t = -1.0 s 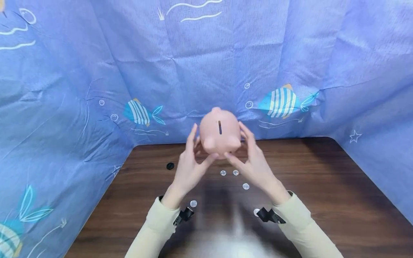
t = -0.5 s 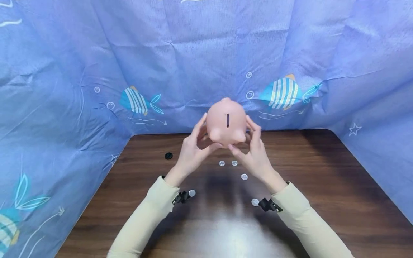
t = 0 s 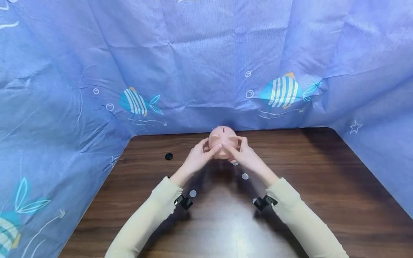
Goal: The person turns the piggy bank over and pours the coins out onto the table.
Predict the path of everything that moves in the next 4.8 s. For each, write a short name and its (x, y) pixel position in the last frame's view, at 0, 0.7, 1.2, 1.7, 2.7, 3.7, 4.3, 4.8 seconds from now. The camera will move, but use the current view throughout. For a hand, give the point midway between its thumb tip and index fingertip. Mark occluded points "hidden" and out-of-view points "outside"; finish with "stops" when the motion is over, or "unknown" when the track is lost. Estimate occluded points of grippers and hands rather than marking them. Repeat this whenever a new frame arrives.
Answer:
pink piggy bank: (223, 142) (222, 146) (223, 148) (222, 148) (227, 143) (291, 130) (292, 141) hidden
left hand: (215, 137) (215, 147) (215, 148) (215, 148) (218, 144) (281, 131) (287, 142) unknown
right hand: (231, 136) (230, 145) (231, 147) (230, 146) (234, 142) (300, 128) (302, 139) unknown

